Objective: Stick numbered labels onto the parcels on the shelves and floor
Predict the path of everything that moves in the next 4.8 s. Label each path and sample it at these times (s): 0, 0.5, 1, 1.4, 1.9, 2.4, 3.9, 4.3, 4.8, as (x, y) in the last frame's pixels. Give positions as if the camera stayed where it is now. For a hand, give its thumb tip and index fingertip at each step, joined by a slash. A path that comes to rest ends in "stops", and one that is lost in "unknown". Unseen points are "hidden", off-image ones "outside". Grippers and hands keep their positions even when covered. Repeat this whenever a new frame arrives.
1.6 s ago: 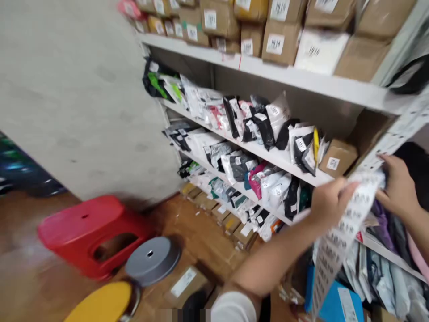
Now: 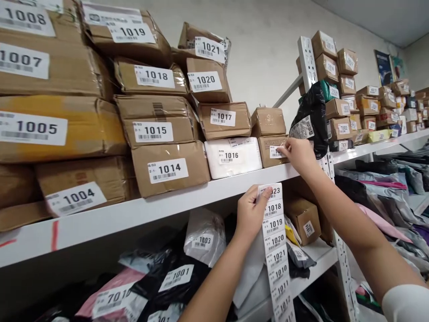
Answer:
strip of numbered labels: (277, 250) (280, 235) (274, 240) (291, 231) (288, 243) (280, 253) (293, 274) (291, 273) (289, 279)
small brown cardboard box (1023): (269, 122) (269, 122) (269, 122) (269, 122) (269, 122) (266, 120) (285, 102) (281, 101) (264, 119)
white number label 1023: (271, 191) (269, 168) (263, 164) (273, 123) (273, 122) (272, 122) hidden hidden hidden
white number label 1010: (280, 273) (285, 261) (276, 252) (295, 238) (294, 262) (288, 285) hidden hidden hidden
left hand: (270, 189)/(265, 207) (266, 163)/(257, 179) (265, 165)/(258, 177) (274, 179)/(267, 192) (269, 202)/(269, 212) (264, 220)/(265, 229) (271, 249)/(269, 265) (270, 248)/(271, 262) (268, 252)/(267, 270)
right hand: (279, 149)/(288, 151) (267, 166)/(271, 163) (261, 160)/(267, 160) (274, 118)/(275, 118) (267, 120)/(283, 101) (258, 127)/(279, 104) (275, 139)/(290, 118) (272, 136)/(287, 114) (254, 110)/(271, 101)

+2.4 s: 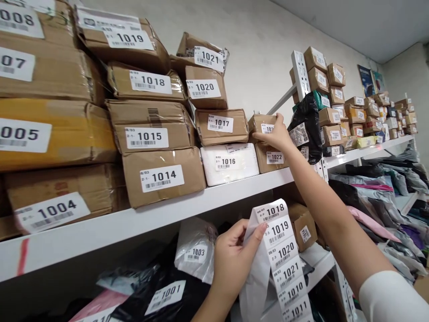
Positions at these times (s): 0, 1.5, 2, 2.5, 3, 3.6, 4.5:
strip of numbered labels: (282, 259) (295, 281) (294, 279) (292, 286) (290, 312) outside outside
small brown cardboard box (1023): (263, 127) (283, 110) (280, 110) (262, 126) (265, 128) hidden hidden
white number label 1010: (292, 292) hidden hidden hidden outside hidden hidden
left hand: (264, 226)/(265, 236) (273, 255)/(270, 273) (272, 255)/(272, 270) (270, 260)/(269, 279) (266, 276)/(269, 284) outside outside/(321, 314)
right hand: (255, 134)/(275, 112) (272, 145)/(286, 126) (270, 143)/(284, 121) (251, 118)/(267, 109) unknown

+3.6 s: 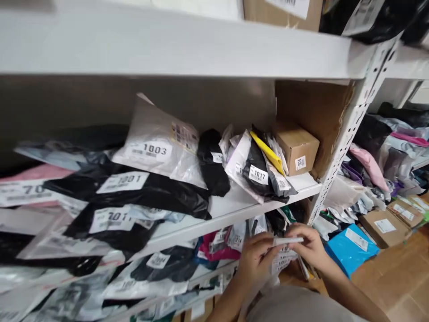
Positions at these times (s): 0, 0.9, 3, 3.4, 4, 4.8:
strip of numbered labels: (284, 253) (289, 257) (288, 232) (288, 233) (290, 234) (285, 240)
left hand: (281, 244)/(283, 252) (278, 217)/(284, 214) unknown
right hand: (286, 245)/(286, 247) (283, 251)/(287, 252) (289, 227)/(285, 213) (290, 227)/(286, 219) (293, 228)/(290, 226) (284, 228)/(281, 235)

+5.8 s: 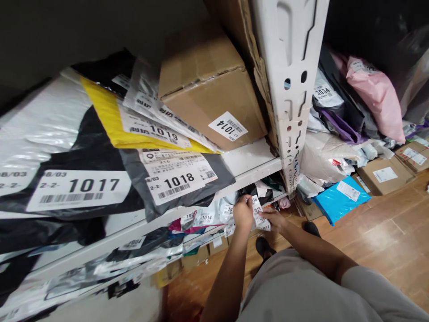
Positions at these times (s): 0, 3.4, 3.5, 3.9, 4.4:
strip of numbered labels: (259, 213) (277, 213) (281, 212) (282, 204) (276, 202)
left hand: (250, 198)/(253, 198) (269, 180)/(273, 175) (273, 185)/(282, 179) (276, 187)/(278, 187) (271, 187)/(270, 188)
right hand: (258, 212)/(258, 214) (274, 205)/(276, 209) (282, 209)/(283, 210) (281, 202)/(280, 201) (274, 189)/(274, 194)

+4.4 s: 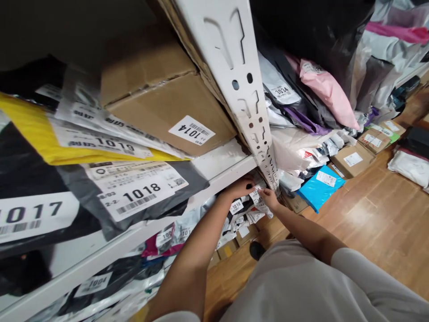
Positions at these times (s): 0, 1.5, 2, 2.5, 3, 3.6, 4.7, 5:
strip of numbered labels: (261, 202) hidden (286, 218) (292, 215) (271, 225) (267, 250) outside outside
left hand: (254, 188)/(253, 189) (255, 186)/(258, 186) (259, 188)/(264, 180) (267, 176)/(265, 170) (268, 228)/(269, 234) (264, 245)/(262, 256) outside outside

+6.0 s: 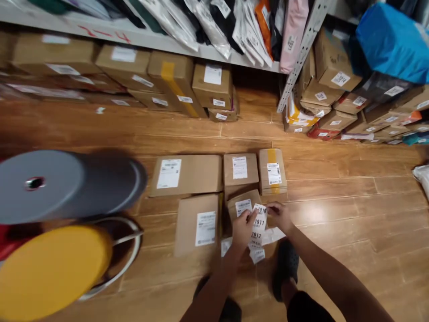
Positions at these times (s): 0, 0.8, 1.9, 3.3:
strip of numbered labels: (257, 233) (264, 228) (264, 245) (251, 244)
white number label 1010: (260, 210) (269, 197) hidden hidden
right hand: (265, 209)/(263, 208) (272, 196)/(271, 194) unknown

